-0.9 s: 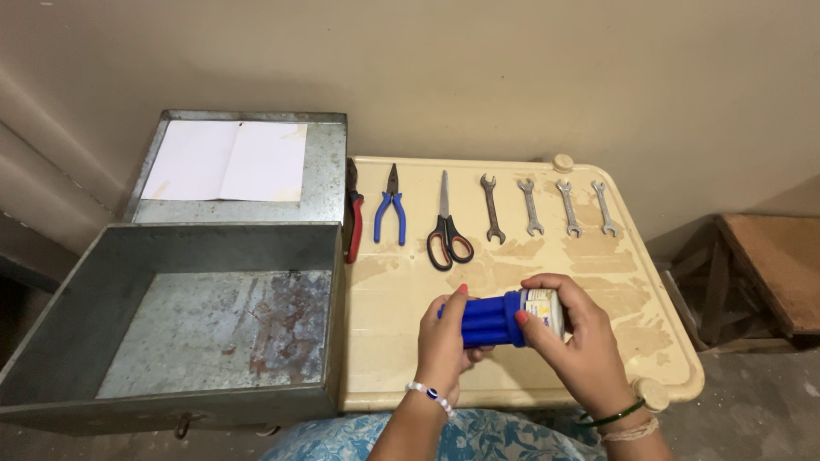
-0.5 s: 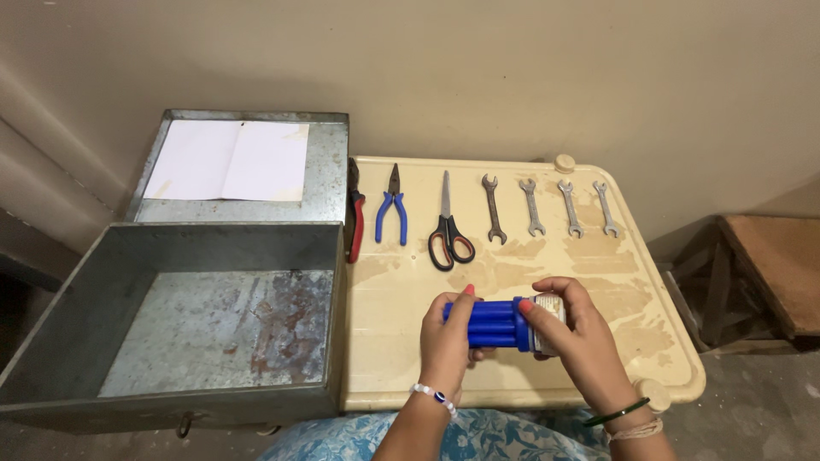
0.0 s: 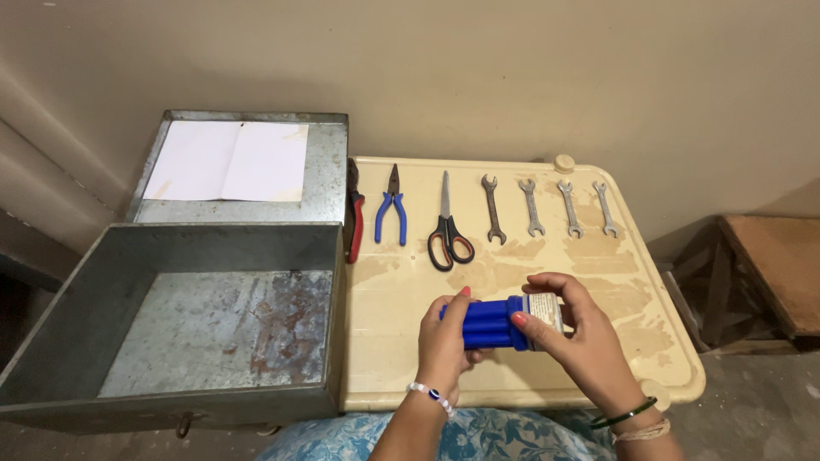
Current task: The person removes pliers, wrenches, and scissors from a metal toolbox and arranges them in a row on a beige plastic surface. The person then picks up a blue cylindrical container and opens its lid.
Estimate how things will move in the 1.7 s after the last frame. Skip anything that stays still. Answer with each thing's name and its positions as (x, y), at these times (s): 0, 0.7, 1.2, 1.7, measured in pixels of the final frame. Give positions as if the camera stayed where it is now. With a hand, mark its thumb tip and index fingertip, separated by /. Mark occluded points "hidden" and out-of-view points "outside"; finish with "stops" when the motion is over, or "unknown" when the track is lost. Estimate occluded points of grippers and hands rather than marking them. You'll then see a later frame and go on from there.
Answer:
right hand: (520, 318)/(531, 285) (520, 323)/(528, 286) (515, 330)/(532, 287) (516, 345)/(529, 283)

